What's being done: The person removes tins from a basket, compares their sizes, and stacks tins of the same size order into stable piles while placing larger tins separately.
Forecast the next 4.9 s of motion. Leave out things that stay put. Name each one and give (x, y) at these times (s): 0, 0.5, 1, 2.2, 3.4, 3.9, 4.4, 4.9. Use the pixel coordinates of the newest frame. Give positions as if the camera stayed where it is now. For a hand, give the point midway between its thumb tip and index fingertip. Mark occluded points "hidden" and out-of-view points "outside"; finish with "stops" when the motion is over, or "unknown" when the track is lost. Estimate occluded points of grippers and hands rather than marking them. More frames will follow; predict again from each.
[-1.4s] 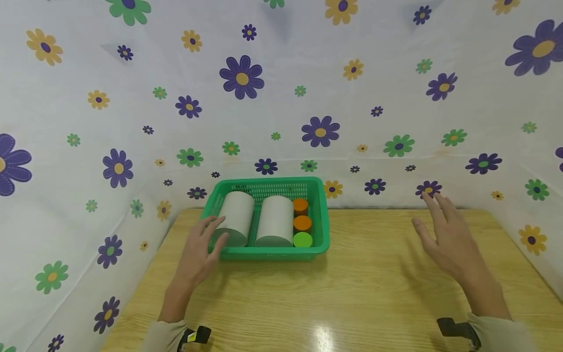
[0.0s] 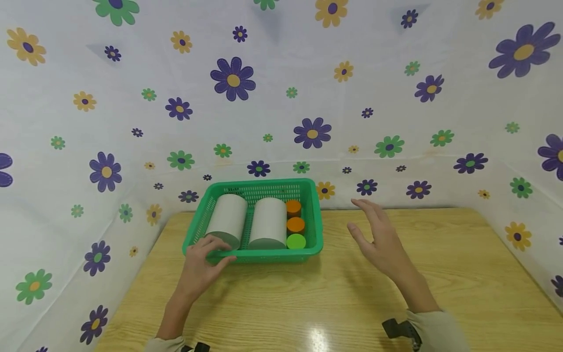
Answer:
small green round tin: (296, 242) (296, 242) (296, 242) (293, 240) (291, 239) (293, 233) (296, 229) (303, 223)
right hand: (350, 211) (325, 216) (303, 222) (289, 238) (292, 240) (291, 234) (292, 228) (298, 222)

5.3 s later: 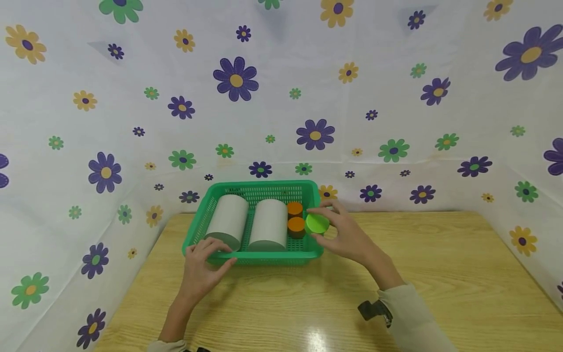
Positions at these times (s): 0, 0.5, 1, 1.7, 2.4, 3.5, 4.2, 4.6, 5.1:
small green round tin: (318, 224) (332, 224) (345, 220) (368, 216) (385, 217) (383, 226) (382, 231) stops
right hand: (311, 222) (324, 223) (340, 220) (363, 214) (377, 216) (377, 224) (377, 229) (377, 229) (378, 223)

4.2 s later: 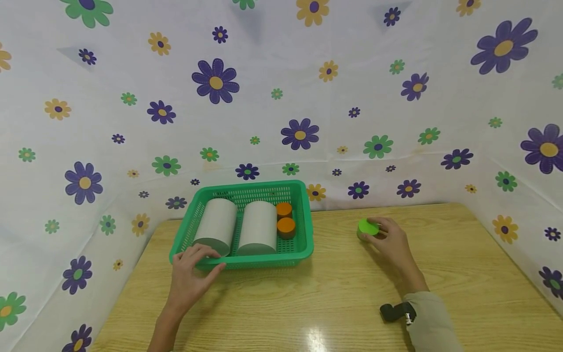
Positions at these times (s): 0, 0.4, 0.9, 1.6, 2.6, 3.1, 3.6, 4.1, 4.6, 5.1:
right hand: (365, 226) (365, 226) (366, 219) (364, 213) (345, 215) (329, 220) (311, 223) (295, 223) (287, 223) (283, 223)

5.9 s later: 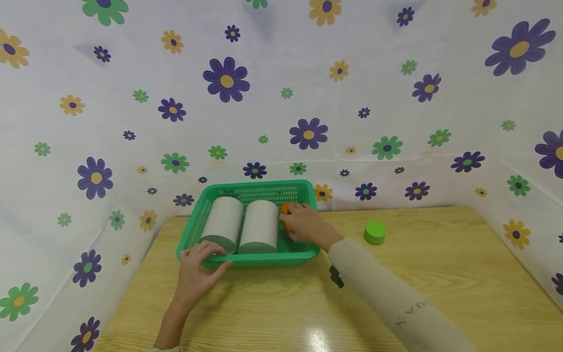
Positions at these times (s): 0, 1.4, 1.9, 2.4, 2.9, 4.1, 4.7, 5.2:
small orange round tin: (289, 226) (289, 224) (293, 222) (304, 226) (327, 225) (368, 220) (378, 218) (380, 221)
right hand: (285, 225) (287, 225) (288, 222) (298, 225) (318, 223) (362, 216) (372, 215) (374, 218)

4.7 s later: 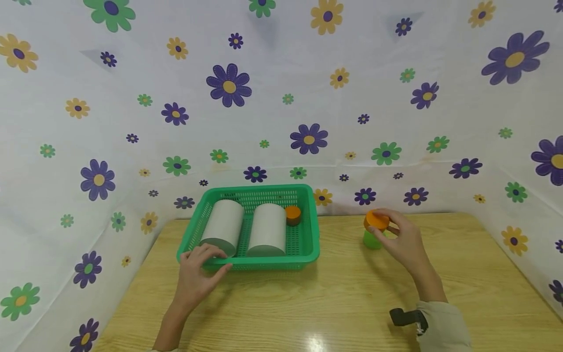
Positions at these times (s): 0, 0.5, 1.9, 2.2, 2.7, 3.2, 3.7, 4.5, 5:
right hand: (371, 219) (373, 222) (375, 219) (370, 216) (349, 220) (334, 224) (318, 220) (298, 211) (294, 213)

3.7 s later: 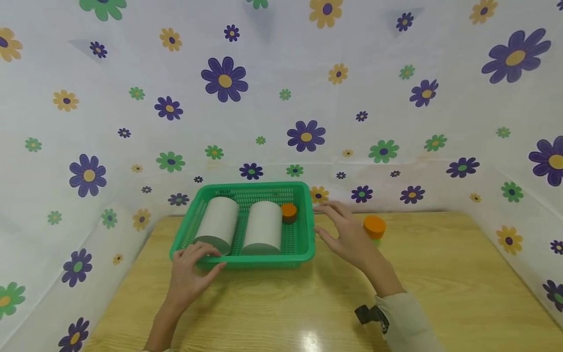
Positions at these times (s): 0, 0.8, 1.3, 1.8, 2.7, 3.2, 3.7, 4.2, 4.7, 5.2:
small orange round tin: (289, 212) (289, 212) (289, 213) (287, 212) (283, 213) (285, 211) (286, 207) (288, 201) (296, 201) (306, 206)
right hand: (314, 218) (294, 209) (290, 211) (288, 209) (283, 211) (283, 210) (285, 209) (286, 203) (292, 203) (300, 207)

